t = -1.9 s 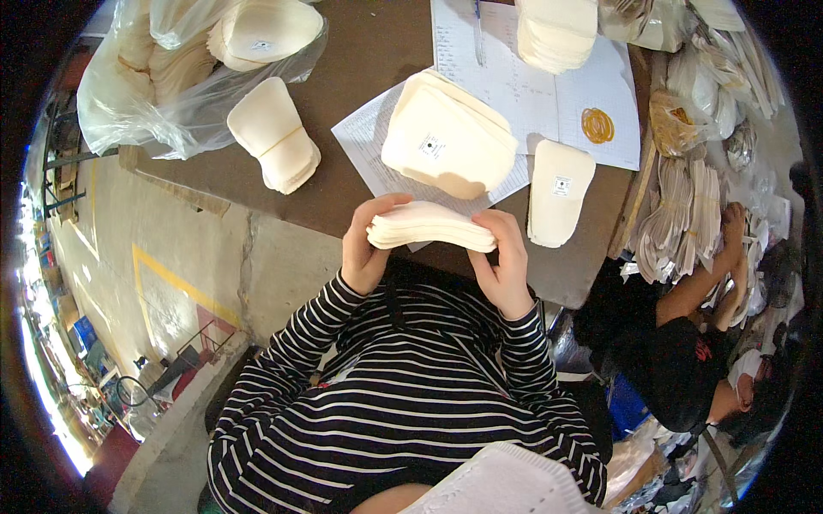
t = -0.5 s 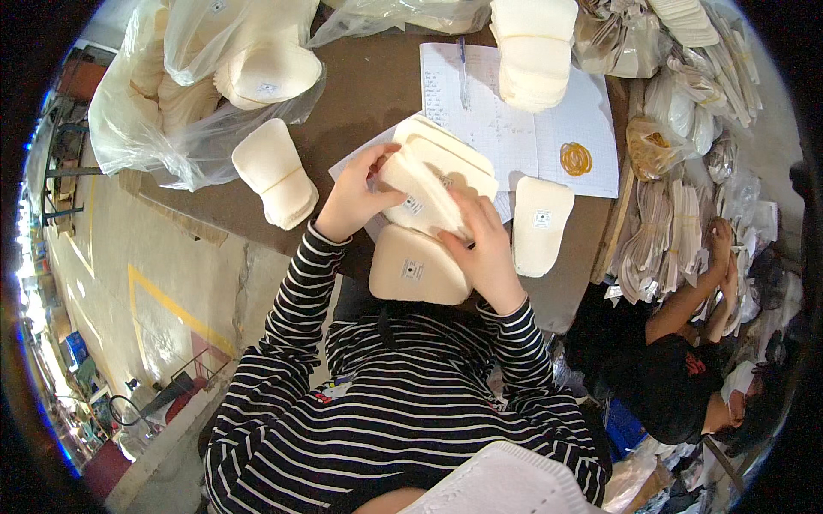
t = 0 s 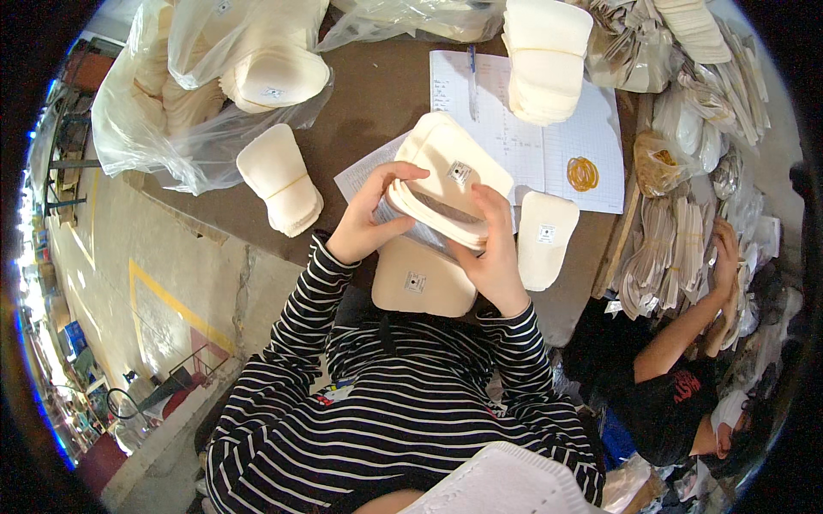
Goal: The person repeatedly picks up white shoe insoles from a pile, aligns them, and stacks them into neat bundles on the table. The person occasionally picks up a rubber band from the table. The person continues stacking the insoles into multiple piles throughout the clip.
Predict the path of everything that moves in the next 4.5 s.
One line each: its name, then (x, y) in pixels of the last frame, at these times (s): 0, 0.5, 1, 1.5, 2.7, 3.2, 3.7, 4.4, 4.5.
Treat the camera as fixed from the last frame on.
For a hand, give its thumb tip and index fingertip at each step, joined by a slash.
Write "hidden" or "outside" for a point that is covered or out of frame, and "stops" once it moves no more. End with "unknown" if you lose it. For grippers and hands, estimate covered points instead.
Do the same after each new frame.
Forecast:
first small batch of white insoles: (435, 216) (433, 212) (428, 207) (418, 213) (409, 220) (409, 221) (414, 220) (405, 217) (405, 213)
second small batch of white insoles: (441, 206) (441, 197) (443, 187) stops
left hand: (413, 216)/(416, 172) (407, 225)/(412, 188) (400, 208)/(392, 185) (399, 224)/(390, 198) (396, 228)/(394, 204) (387, 239)/(394, 198) (386, 226)/(396, 200) (392, 229)/(401, 201) (394, 225)/(403, 196)
right hand: (455, 238)/(470, 193) (459, 231)/(473, 193) (472, 222)/(473, 195) (448, 238)/(445, 218) (449, 241)/(441, 200) (445, 242)/(452, 193) (443, 240)/(444, 206) (441, 233)/(435, 217) (443, 229)/(436, 214)

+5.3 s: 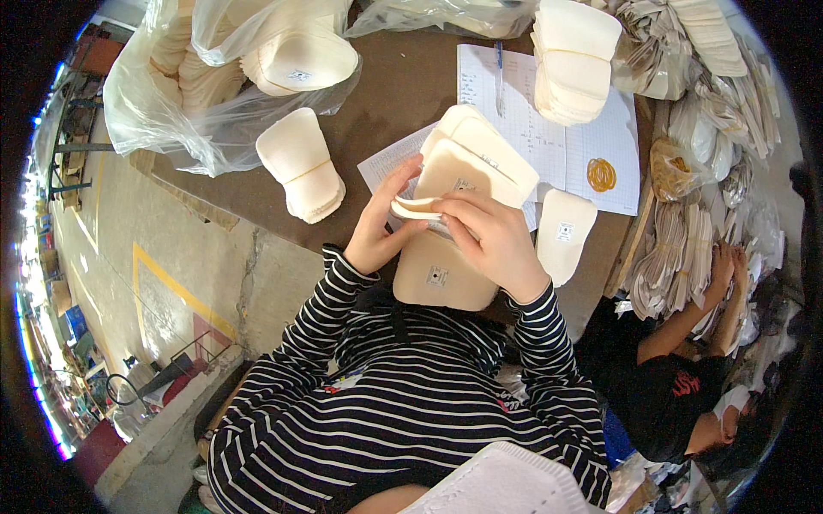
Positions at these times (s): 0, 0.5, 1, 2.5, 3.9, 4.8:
main stack of white insoles: (442, 274) (442, 274) (442, 274) (442, 274) (442, 274) (446, 314)
first small batch of white insoles: (420, 209) (417, 204) (431, 222) (443, 271) hidden hidden
second small batch of white insoles: (468, 177) (468, 177) (468, 177) (468, 177) (459, 259) (442, 273)
left hand: (425, 226)/(414, 161) (415, 221)/(410, 177) (408, 223)/(405, 201) (409, 275)/(400, 232) (407, 249)/(410, 222) (415, 324)/(421, 299)
right hand: (447, 221)/(443, 208) (432, 222)/(437, 202) (465, 240)/(459, 214) (468, 312)/(477, 260) (502, 268)/(506, 243) (482, 276)/(482, 261)

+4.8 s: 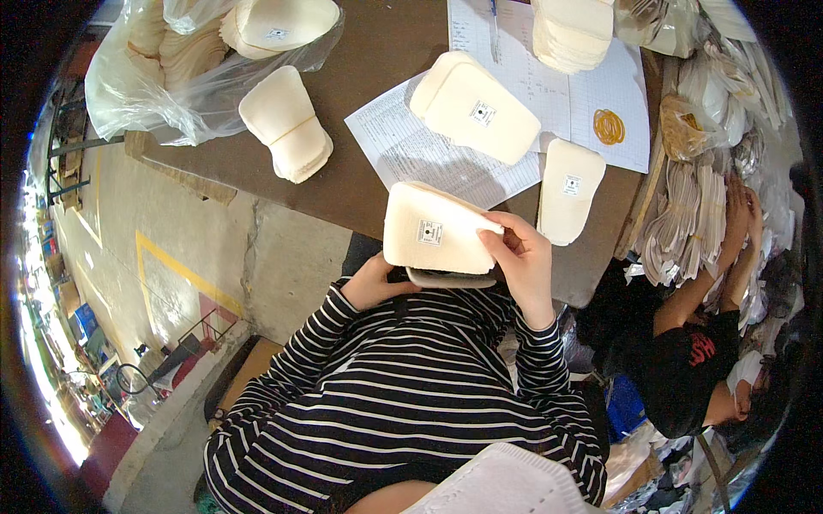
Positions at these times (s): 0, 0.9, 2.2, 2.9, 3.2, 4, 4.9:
main stack of white insoles: (447, 276) (447, 236) (445, 227) stops
third small batch of white insoles: (482, 113) (482, 113) (462, 143) (459, 137) (462, 135) (453, 147) (457, 144)
left hand: (415, 287)/(421, 261) (399, 230)/(396, 219) (432, 153)/(431, 111) (418, 139)/(397, 107) (422, 146)/(410, 124) (423, 146)/(405, 118) (422, 151)/(417, 121)
right hand: (483, 233)/(483, 217) (486, 238)/(496, 212) (481, 175)/(486, 125) (490, 162)/(498, 137) (488, 165)/(496, 135) (482, 174)/(487, 134) (478, 170)/(482, 131)

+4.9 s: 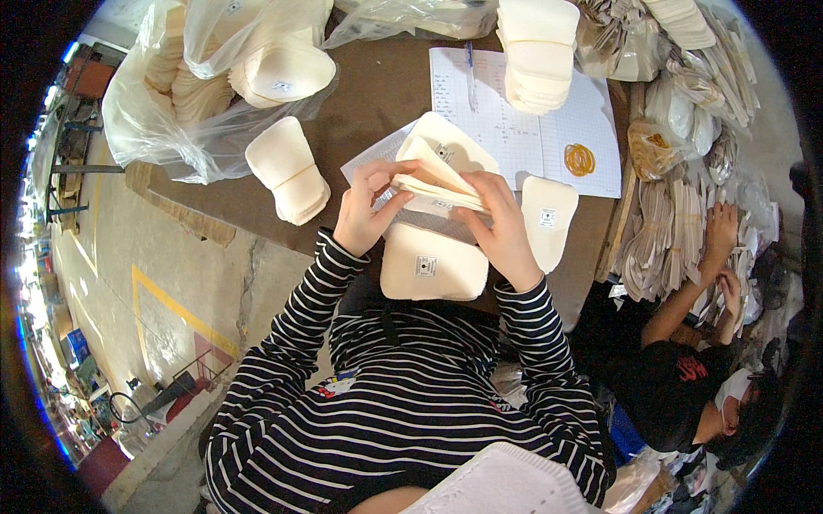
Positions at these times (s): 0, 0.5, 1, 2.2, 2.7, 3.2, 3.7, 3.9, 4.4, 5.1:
third small batch of white insoles: (440, 186) (441, 184) (436, 185) (438, 195) (438, 244) (434, 263) hidden hidden hidden hidden
fourth small batch of white insoles: (449, 143) (449, 143) (449, 143) (449, 143) (449, 143) (449, 143) (449, 143) (449, 143) (447, 166) (434, 264)
left hand: (411, 195)/(406, 168) (410, 198)/(405, 179) (398, 188)/(394, 171) (402, 192)/(399, 169) (389, 233)/(386, 200) (399, 256)/(380, 221) (420, 314)/(434, 245) (418, 293)/(413, 211) (399, 211)/(387, 149) (401, 248)/(381, 214)
right hand: (462, 211)/(464, 175) (461, 213)/(462, 177) (462, 216)/(459, 181) (471, 213)/(474, 185) (493, 251)/(504, 229) (477, 267)/(487, 237) (457, 286)/(453, 219) (472, 193)/(485, 149) (476, 187)/(478, 162) (474, 272)/(476, 243)

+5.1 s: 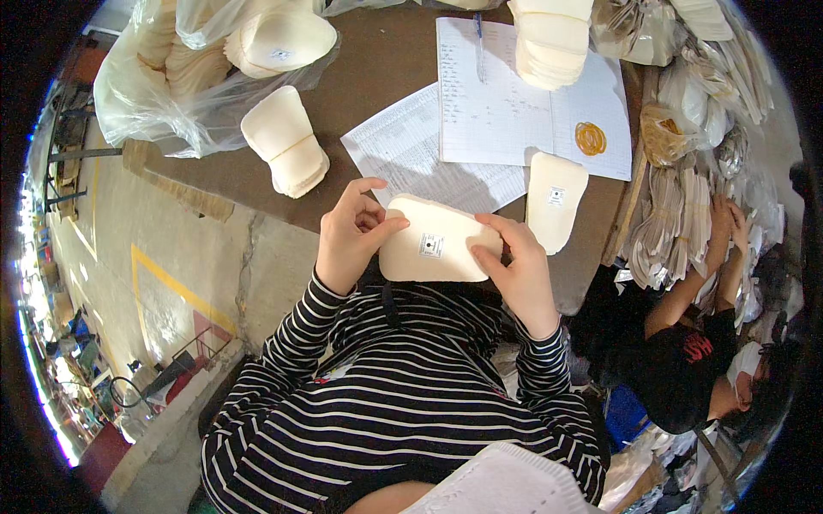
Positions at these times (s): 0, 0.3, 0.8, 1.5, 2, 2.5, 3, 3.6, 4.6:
main stack of white insoles: (435, 249) (440, 244) (432, 257) (445, 209) (459, 167) (411, 166) (414, 167) (425, 178) (448, 160)
thin stack of white insoles: (556, 200) (556, 200) (556, 200) (556, 200) (556, 200) (556, 200) (554, 201) (478, 155) hidden
left hand: (402, 223)/(382, 186) (403, 241)/(380, 194) (409, 280)/(405, 225) (438, 224)/(435, 165) (413, 185)/(410, 151) (403, 141)/(435, 137) (408, 145)/(440, 142) (411, 151)/(448, 151) (399, 171)/(438, 149)
right hand: (479, 249)/(482, 219) (467, 248)/(479, 203) (458, 272)/(462, 217) (463, 234)/(476, 188) (455, 207)/(493, 166) (493, 203)/(517, 166) (556, 205)/(567, 196) (468, 181)/(474, 150) (439, 198)/(497, 143)

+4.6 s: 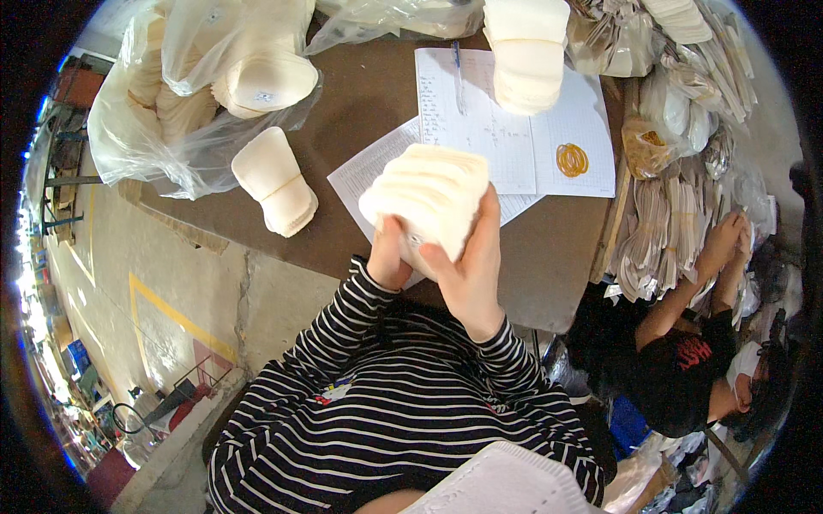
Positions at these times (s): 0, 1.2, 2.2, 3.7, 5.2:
main stack of white insoles: (427, 202) (420, 221) (427, 220) (435, 218) (440, 203)
right hand: (423, 235)/(477, 178) (453, 225)/(456, 213) (451, 230)/(461, 207) (441, 233)/(464, 200) (443, 236)/(445, 216)

